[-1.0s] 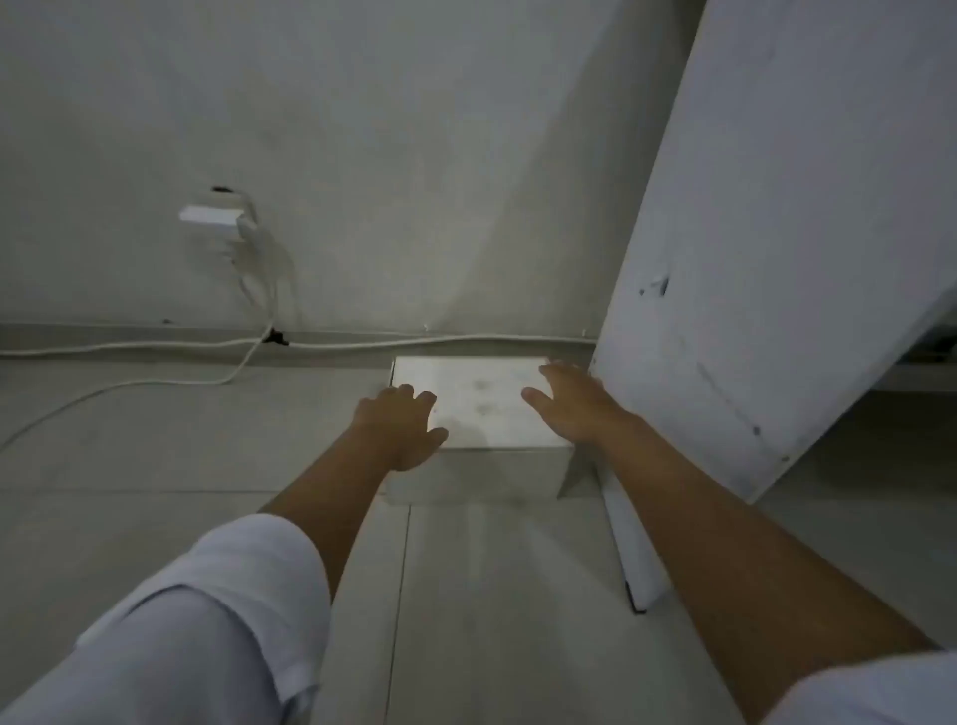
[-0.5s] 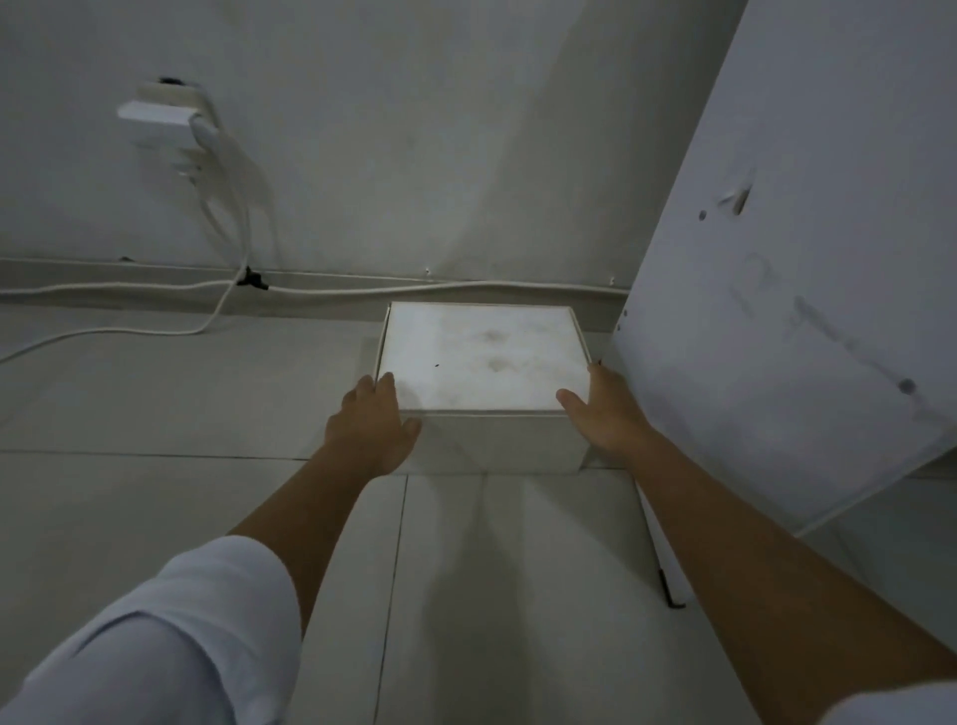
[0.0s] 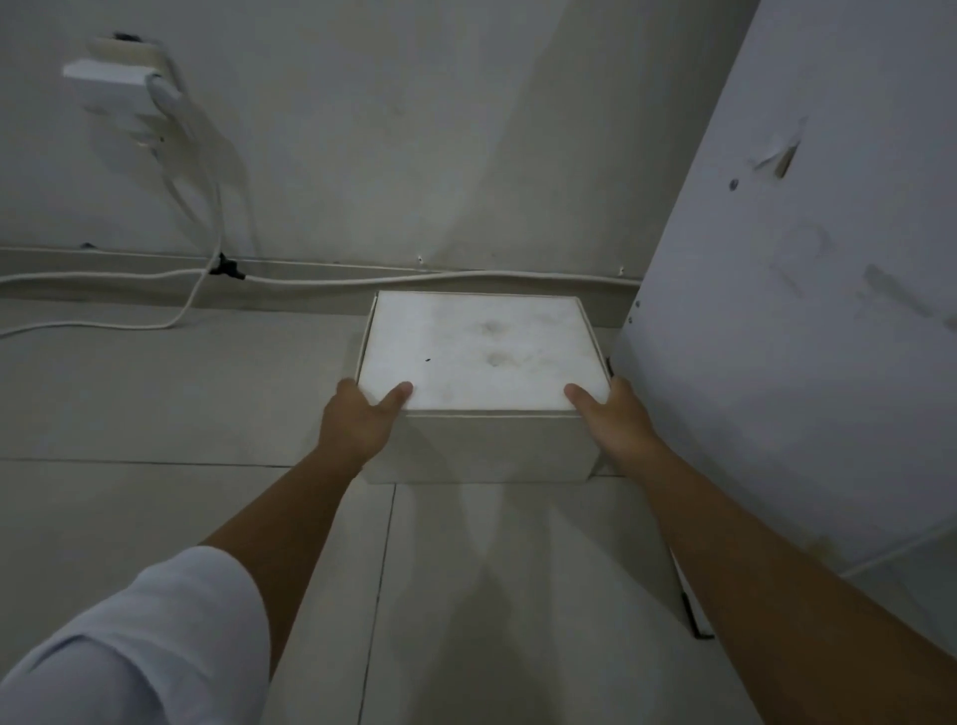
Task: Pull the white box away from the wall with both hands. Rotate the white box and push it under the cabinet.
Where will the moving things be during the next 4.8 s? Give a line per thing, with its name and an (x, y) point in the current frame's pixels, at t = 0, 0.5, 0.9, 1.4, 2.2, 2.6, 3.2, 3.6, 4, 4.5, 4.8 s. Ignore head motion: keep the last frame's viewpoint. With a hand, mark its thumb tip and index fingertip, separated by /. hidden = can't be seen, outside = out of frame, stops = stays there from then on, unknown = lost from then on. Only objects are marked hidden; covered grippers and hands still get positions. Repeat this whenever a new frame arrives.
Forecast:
white box: (483, 377) (469, 414) (443, 480) (477, 664) outside outside outside outside outside outside outside
left hand: (407, 381)/(355, 385) (383, 421)/(341, 422) (328, 481)/(283, 471) (297, 657)/(253, 610) outside outside outside outside outside outside outside
right hand: (568, 385)/(602, 383) (565, 421)/(593, 419) (570, 504)/(613, 495) (642, 712)/(741, 623) outside outside outside outside outside outside outside

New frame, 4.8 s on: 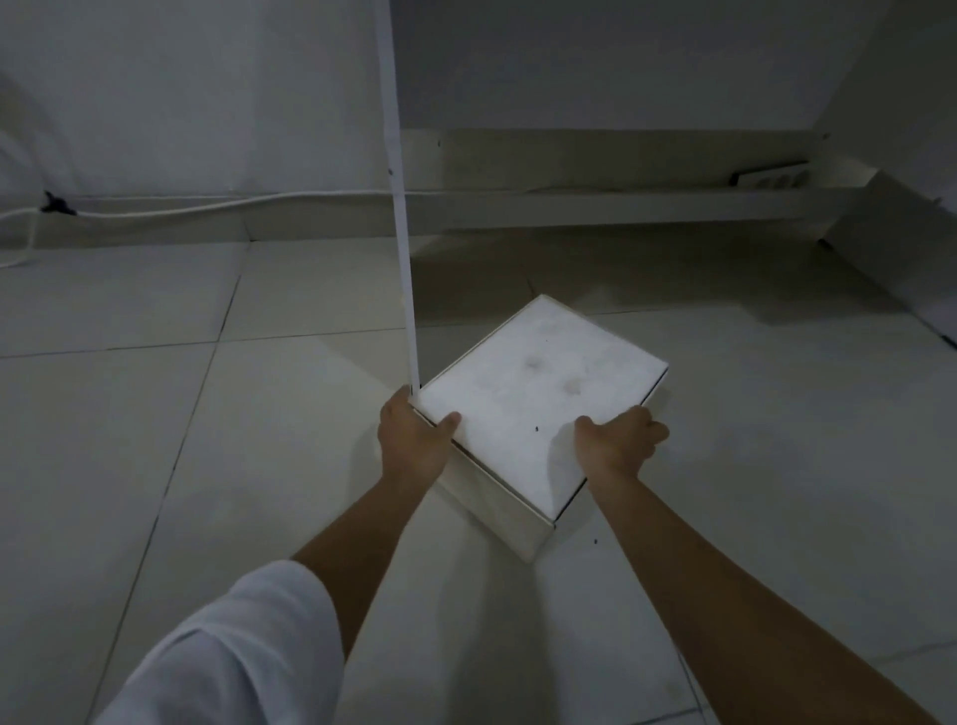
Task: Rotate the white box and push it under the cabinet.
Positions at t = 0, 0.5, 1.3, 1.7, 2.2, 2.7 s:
white box: (537, 416) (520, 393) (515, 370) (499, 333) (486, 308) (482, 299)
left hand: (457, 413)/(405, 388) (476, 439)/(426, 400) (470, 445)/(462, 415) (463, 421)/(452, 360) (473, 403)/(450, 344) (484, 397)/(447, 336)
right hand: (587, 428)/(625, 422) (578, 397)/(595, 389) (543, 443)/(571, 377) (530, 384)/(539, 347) (525, 352)/(526, 321) (518, 340)/(522, 308)

